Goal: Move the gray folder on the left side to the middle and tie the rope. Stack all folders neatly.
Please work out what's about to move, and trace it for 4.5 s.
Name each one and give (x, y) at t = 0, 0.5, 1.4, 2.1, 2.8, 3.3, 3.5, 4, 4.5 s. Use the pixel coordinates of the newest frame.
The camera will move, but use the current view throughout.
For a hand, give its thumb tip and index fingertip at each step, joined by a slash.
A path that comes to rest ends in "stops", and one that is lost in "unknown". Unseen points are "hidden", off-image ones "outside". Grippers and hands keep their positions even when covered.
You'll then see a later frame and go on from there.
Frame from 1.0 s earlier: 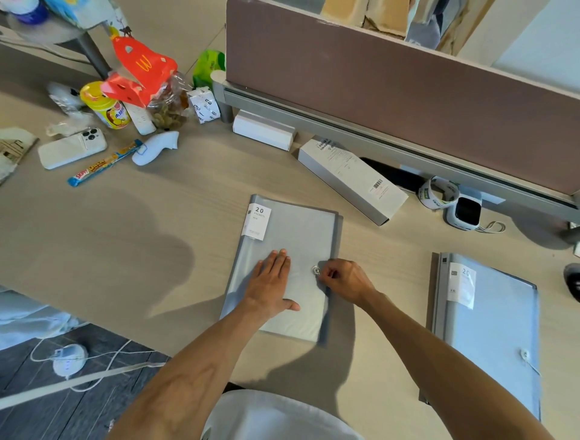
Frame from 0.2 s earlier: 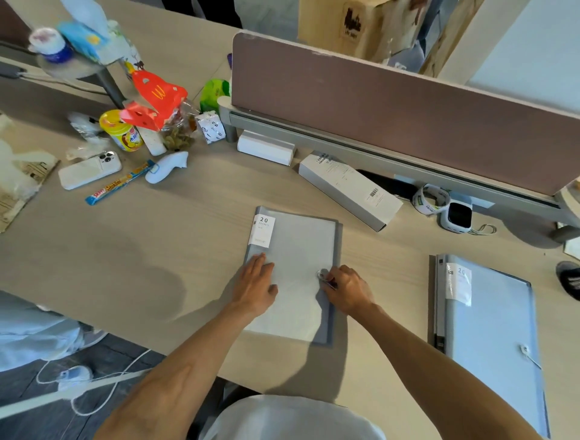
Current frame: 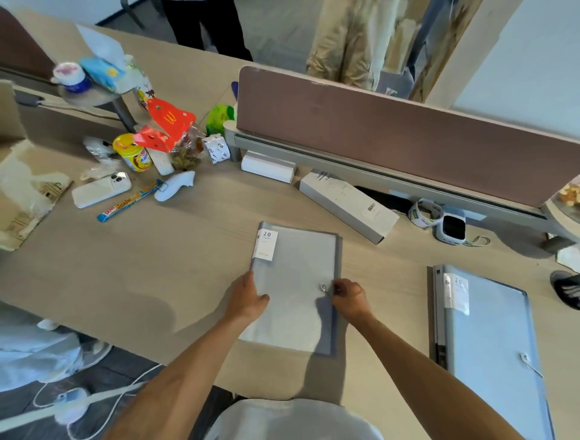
gray folder with white label and string clasp: (295, 287) (323, 292) (504, 364) (517, 360) (557, 311) (546, 304) (560, 306) (542, 299) (535, 307)
stack of gray and black folders: (491, 347) (491, 347) hidden (562, 402) (575, 246) (570, 254) outside (559, 248) hidden
left hand: (268, 296)/(254, 276) (294, 277)/(297, 266) (468, 343)/(454, 334) (518, 335)/(500, 320) (517, 299)/(502, 259) (514, 282)/(497, 244) (531, 290)/(510, 243) (496, 297)/(488, 266) (520, 300)/(486, 261)
right hand: (335, 299)/(331, 288) (365, 297)/(363, 302) (557, 361)/(548, 360) (563, 355)/(554, 362) outside outside outside (571, 318)/outside (558, 322)/outside

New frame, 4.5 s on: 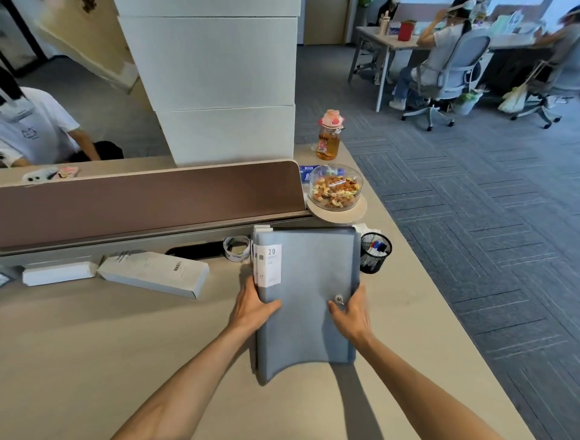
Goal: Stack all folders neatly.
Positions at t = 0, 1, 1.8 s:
gray folder with white label and string clasp: (306, 299) (331, 308) (332, 304)
left hand: (281, 303)/(261, 278) (309, 299)/(287, 295) (299, 285)/(288, 284)
right hand: (329, 302)/(351, 285) (352, 303)/(366, 291) (360, 293)/(367, 286)

